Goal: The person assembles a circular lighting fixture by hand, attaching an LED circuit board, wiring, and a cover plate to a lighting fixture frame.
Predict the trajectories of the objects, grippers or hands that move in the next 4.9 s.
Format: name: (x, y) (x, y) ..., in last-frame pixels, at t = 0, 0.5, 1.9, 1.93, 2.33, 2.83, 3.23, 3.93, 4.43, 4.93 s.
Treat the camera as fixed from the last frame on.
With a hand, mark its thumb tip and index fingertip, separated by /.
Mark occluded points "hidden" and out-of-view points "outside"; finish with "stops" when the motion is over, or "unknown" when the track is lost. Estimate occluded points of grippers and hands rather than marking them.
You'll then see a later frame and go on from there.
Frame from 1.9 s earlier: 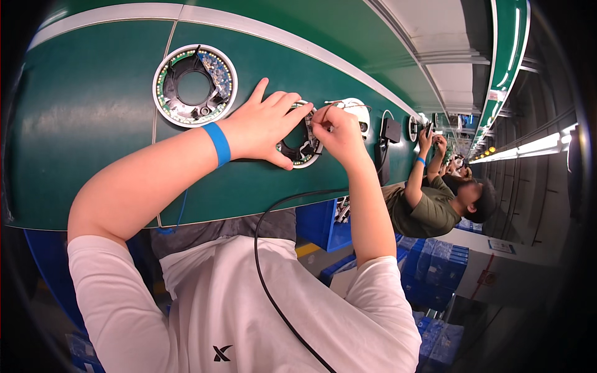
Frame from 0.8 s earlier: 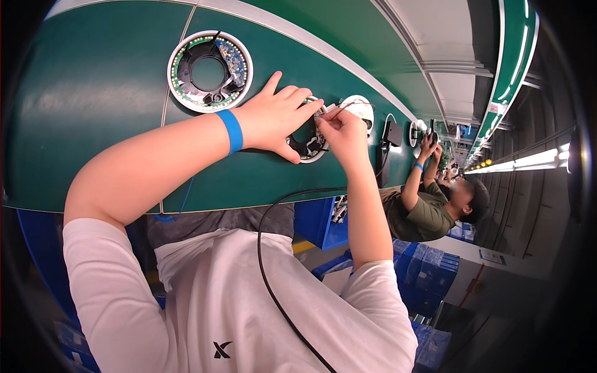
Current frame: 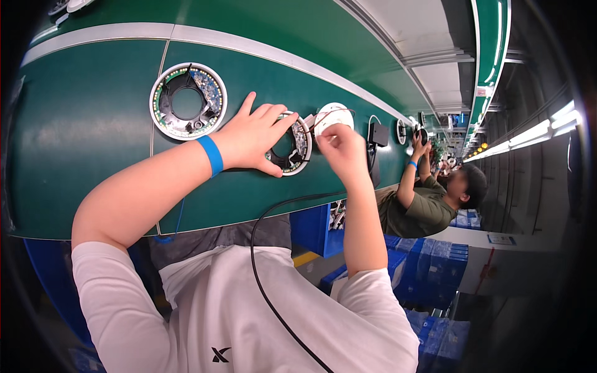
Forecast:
round LED fixture frame: (285, 144) (285, 142) (287, 144) (287, 144) (289, 143) (289, 143) (288, 143) (274, 138) (298, 145) (284, 143)
right hand: (319, 138)/(323, 134) (321, 126)/(320, 120) (307, 139)/(310, 140) (308, 139)/(311, 140) (308, 141)/(314, 142) (311, 141)/(314, 140) (303, 133)/(305, 129) (359, 119)/(350, 125) (363, 111)/(359, 111) (405, 116)/(394, 103)

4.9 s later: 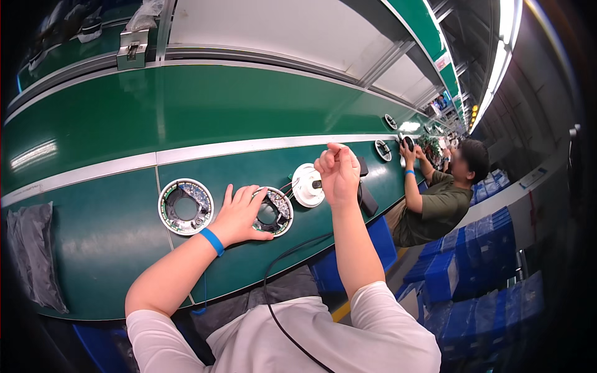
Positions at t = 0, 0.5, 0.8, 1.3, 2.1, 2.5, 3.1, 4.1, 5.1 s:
round LED fixture frame: (270, 212) (269, 211) (270, 212) (275, 211) (275, 210) (272, 211) (275, 201) (279, 121) (279, 134)
white round cover plate with wires: (309, 185) (309, 185) (309, 185) (309, 185) (309, 185) (309, 185) (297, 181) (281, 109) (308, 126)
left hand: (270, 238)/(263, 189) (270, 236)/(263, 187) (271, 235)/(265, 186) (274, 234)/(266, 186) (272, 234)/(266, 188) (270, 236)/(265, 186) (261, 232)/(252, 177) (237, 139)/(228, 100) (179, 228)/(146, 189)
right hand: (346, 147)/(330, 143) (298, 196)/(299, 198) (288, 209)/(289, 208) (291, 208)/(292, 207) (289, 208)/(293, 207) (285, 207)/(289, 205) (314, 186)/(308, 184) (280, 114)/(279, 120) (360, 186)/(360, 174)

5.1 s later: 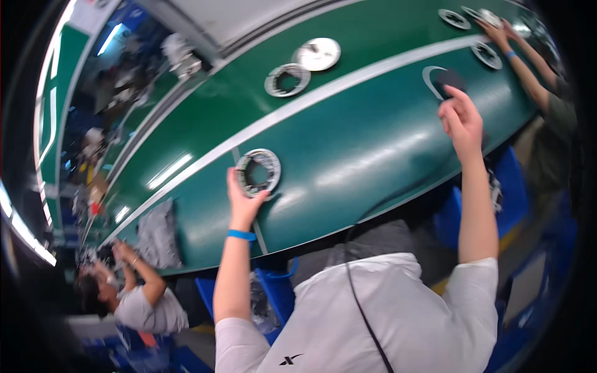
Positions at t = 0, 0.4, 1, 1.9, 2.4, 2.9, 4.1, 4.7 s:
round LED fixture frame: (257, 173) (298, 164) (309, 163) stops
white round cover plate with wires: hidden hidden hidden (480, 153) (393, 107) (364, 125) stops
left hand: (263, 192)/(229, 169) (291, 189)/(263, 143) (303, 190)/(270, 142) (305, 187)/(277, 140) (317, 184)/(287, 143) (319, 190)/(290, 143) stops
right hand: (445, 106)/(442, 88) (468, 212)/(470, 210) (465, 198)/(464, 201) (490, 172)/(491, 162) (386, 123)/(389, 117) (354, 142)/(350, 133) (393, 135)/(393, 130) (342, 130)/(341, 128)

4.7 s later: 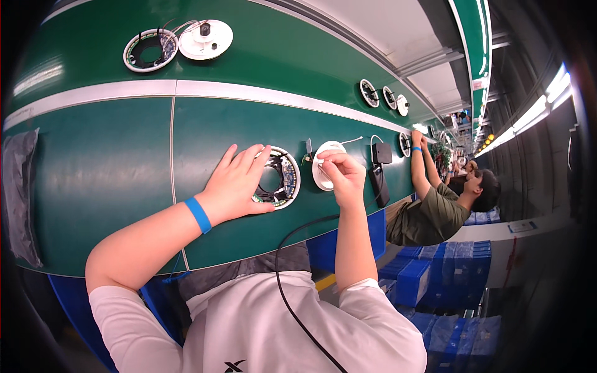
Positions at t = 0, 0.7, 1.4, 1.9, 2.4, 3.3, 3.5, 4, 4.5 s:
left hand: (268, 206)/(264, 146) (275, 206)/(270, 147) (279, 207)/(273, 148) (281, 207)/(274, 149) unknown
right hand: (324, 163)/(324, 160) (317, 171)/(313, 173) (297, 165)/(298, 166) (295, 165)/(301, 165) (291, 163)/(299, 164) (309, 150)/(314, 148) (350, 181)/(349, 184) (335, 210)/(343, 213) (327, 198)/(329, 196)

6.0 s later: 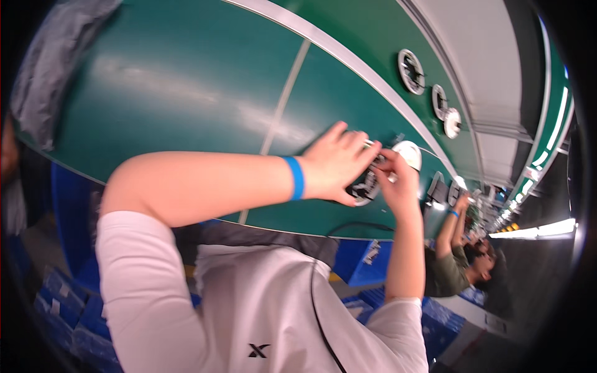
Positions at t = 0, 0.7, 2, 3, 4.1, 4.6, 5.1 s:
right hand: (377, 172)/(381, 152) (377, 170)/(384, 168) (377, 169)/(377, 174) (439, 163)/(435, 161) (385, 189)/(384, 188) (379, 188)/(387, 181) (379, 182)/(381, 181)

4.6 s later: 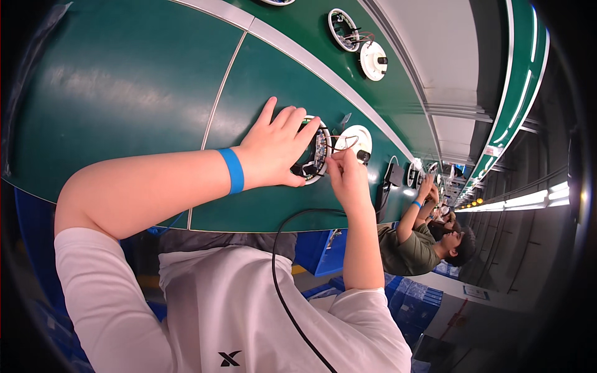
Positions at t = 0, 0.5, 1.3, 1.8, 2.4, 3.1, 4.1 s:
round LED fixture frame: hidden hidden hidden hidden outside (192, 28) (196, 69)
left hand: (300, 178)/(314, 119) (302, 179)/(316, 120) (306, 177)/(320, 117) (298, 176)/(315, 117) outside (163, 56)/(177, 42) (279, 182)/(308, 116)
right hand: (328, 162)/(334, 155) (326, 156)/(329, 156) (330, 149)/(332, 153) (323, 157)/(331, 157) (327, 196)/(331, 193) (324, 185)/(327, 184) (309, 164)/(310, 163)

